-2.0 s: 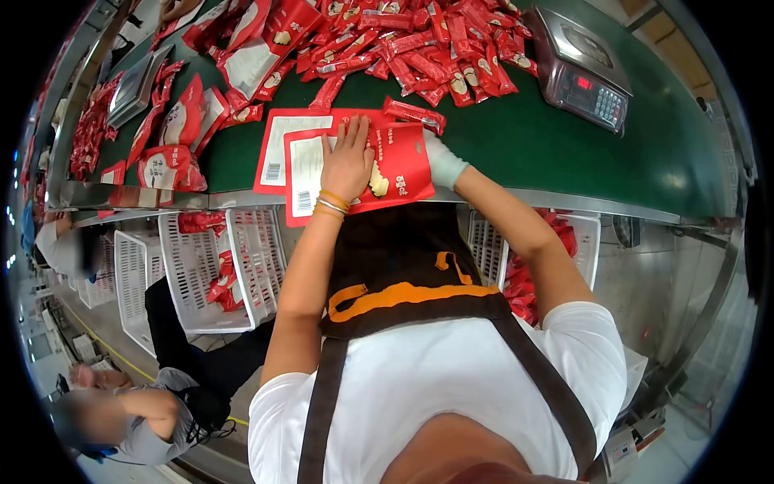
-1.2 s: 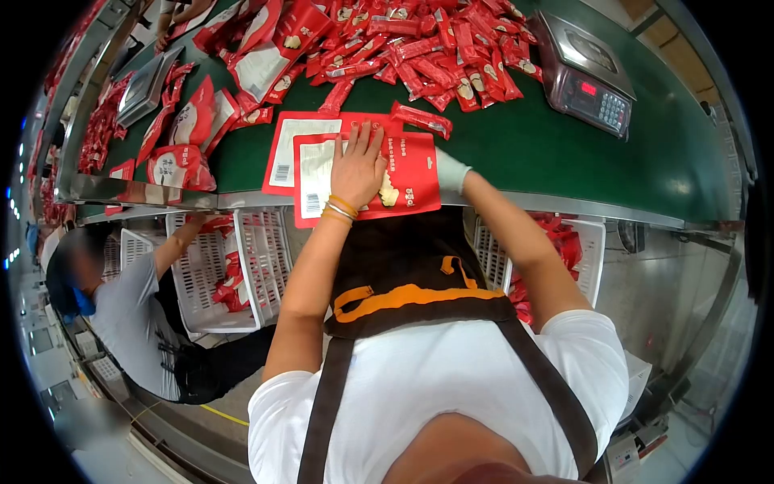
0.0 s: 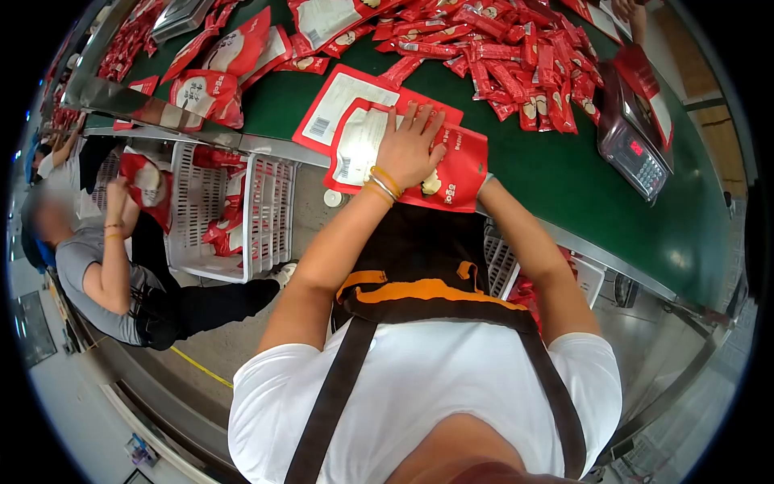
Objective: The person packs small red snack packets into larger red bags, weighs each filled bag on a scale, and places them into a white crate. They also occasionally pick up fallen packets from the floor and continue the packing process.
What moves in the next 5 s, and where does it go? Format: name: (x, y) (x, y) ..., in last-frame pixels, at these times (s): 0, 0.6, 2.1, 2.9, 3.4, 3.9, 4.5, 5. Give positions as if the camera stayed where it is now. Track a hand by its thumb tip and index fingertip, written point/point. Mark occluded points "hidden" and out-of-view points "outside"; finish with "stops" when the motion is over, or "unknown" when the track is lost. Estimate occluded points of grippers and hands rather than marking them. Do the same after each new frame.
large red snack bag: (409, 157) (414, 154) (656, 136) (656, 136) (633, 121) (450, 186) (432, 153) (442, 170)
left hand: (440, 142)/(436, 108) (452, 133)/(440, 119) (490, 187)/(489, 161) (488, 184)/(486, 162) (491, 185)/(485, 157) (400, 170)/(394, 144) (386, 135)/(377, 111) (398, 153)/(390, 128)
right hand: (424, 164)/(417, 141) (443, 163)/(437, 141) (649, 196)/(635, 183) (653, 193)/(634, 177) (657, 150)/(661, 139) (520, 184)/(527, 163) (535, 161)/(527, 147) (465, 178)/(462, 154)

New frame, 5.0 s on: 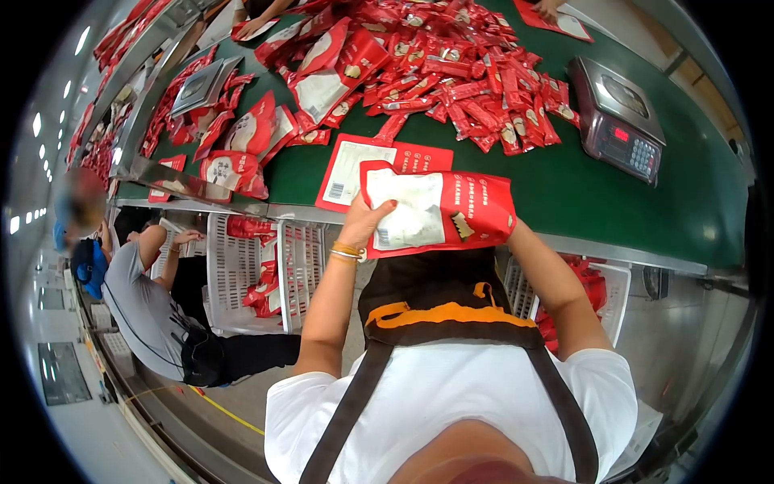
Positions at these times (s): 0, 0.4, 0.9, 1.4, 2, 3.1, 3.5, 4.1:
large red snack bag: (438, 208) (424, 205) (396, 191) (395, 193) (402, 191) stops
large red snack bag: (339, 76) (339, 76) (339, 76) (354, 67) (639, 214) (623, 225) (623, 225) (630, 217)
small red snack packet: hidden hidden hidden hidden hidden (566, 242) (528, 209) (528, 209)
left hand: (396, 200)/(387, 181) (383, 206)/(375, 182) (363, 192)/(353, 168) (382, 195)/(373, 172) (389, 198)/(386, 170) stops
right hand: (458, 211)/(450, 190) (436, 203)/(432, 186) (415, 24)/(438, 4) (368, 33)/(362, 29) (660, 202)/(656, 213) (566, 249)/(580, 228) (580, 236)/(586, 229) (612, 218)/(611, 221)

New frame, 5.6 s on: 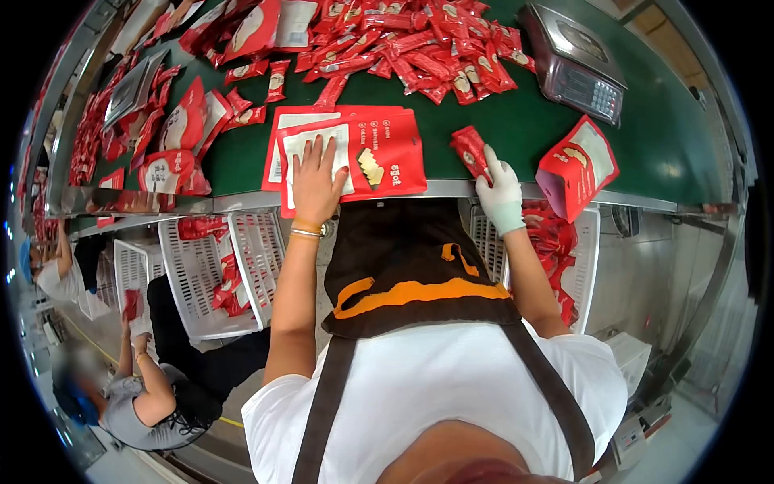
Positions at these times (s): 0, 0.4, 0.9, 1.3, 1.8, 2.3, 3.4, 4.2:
right hand: (484, 174)/(487, 141) (410, 145)/(394, 124) (378, 151)/(365, 139) (372, 160)/(357, 151) (426, 141)/(410, 127) (459, 143)/(453, 120) (357, 160)/(351, 160) (479, 141)/(471, 116)

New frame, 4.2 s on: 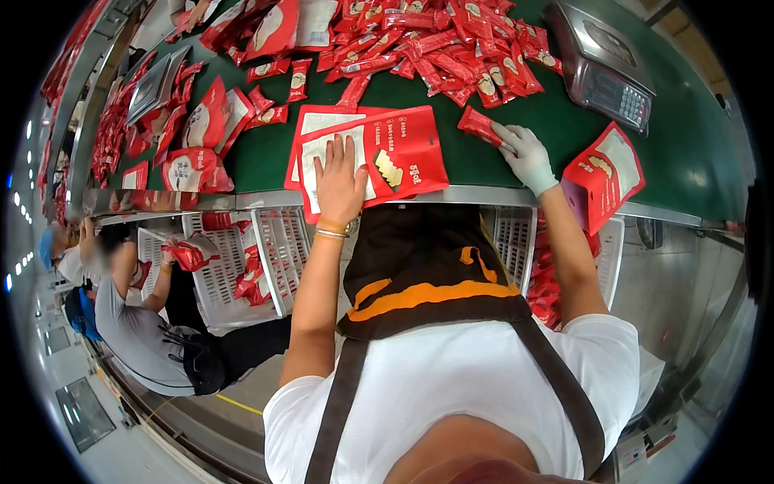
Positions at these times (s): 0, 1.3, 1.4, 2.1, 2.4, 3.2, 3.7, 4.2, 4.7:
right hand: (502, 146)/(494, 120) (383, 162)/(370, 156) (384, 161)/(372, 155) (596, 165)/(603, 163) (595, 149)/(603, 150) (581, 154)/(591, 156) (561, 176)/(575, 169) (406, 146)/(400, 134) (383, 167)/(373, 155)

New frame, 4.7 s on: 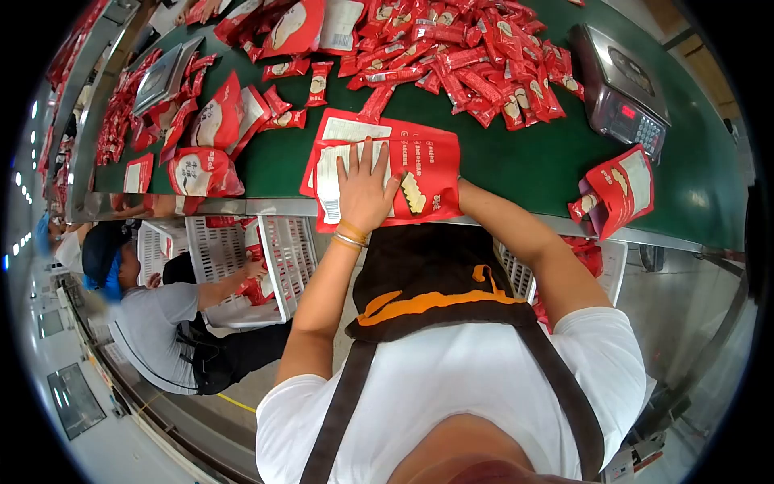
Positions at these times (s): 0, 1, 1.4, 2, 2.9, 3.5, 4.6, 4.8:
large red snack bag: (387, 181) (616, 55) (647, 92) (643, 95) (647, 92) (615, 343) hidden hidden
small red snack packet: (572, 86) (572, 86) (572, 86) (568, 74) hidden hidden (569, 67) (569, 67)
left hand: (396, 172)/(383, 140) (457, 186)/(453, 161) (456, 185)/(449, 162) (453, 183)/(447, 163) (449, 183)/(447, 170) (455, 185)/(454, 175) (449, 212)/(447, 183) (448, 221)/(445, 196)
right hand: (403, 184)/(393, 170) (642, 95)/(632, 91) (650, 122)/(634, 120) (546, 74)/(554, 84) (651, 111)/(657, 106) (631, 347)/(631, 350) (602, 247)/(630, 236) (606, 197)/(616, 187)

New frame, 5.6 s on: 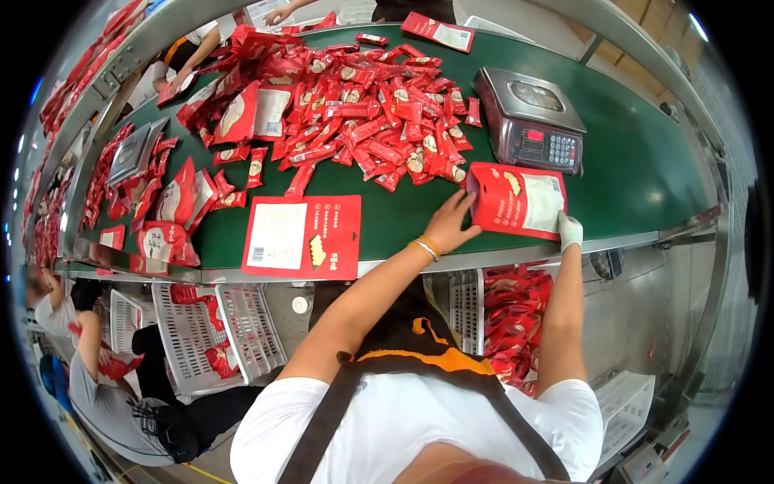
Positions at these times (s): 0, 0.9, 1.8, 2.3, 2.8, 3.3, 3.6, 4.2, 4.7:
large red snack bag: (516, 201) (628, 182) (381, 270) (365, 199) (338, 234) (323, 215) (298, 212) (297, 234) (291, 237)
left hand: (478, 227)/(468, 188) (493, 232)/(479, 203) (308, 294)/(288, 261) (342, 317)/(268, 270) (298, 264)/(297, 242) (249, 229)/(250, 222) (264, 218)/(251, 194) (354, 235)/(324, 208) (347, 253)/(334, 222)
right hand: (560, 206)/(563, 215) (663, 182)/(666, 184) (448, 235)/(444, 237) (329, 240)/(306, 237) (364, 282)/(361, 282) (378, 243)/(380, 225) (340, 231)/(352, 232) (450, 177)/(451, 153) (380, 150)/(370, 130)

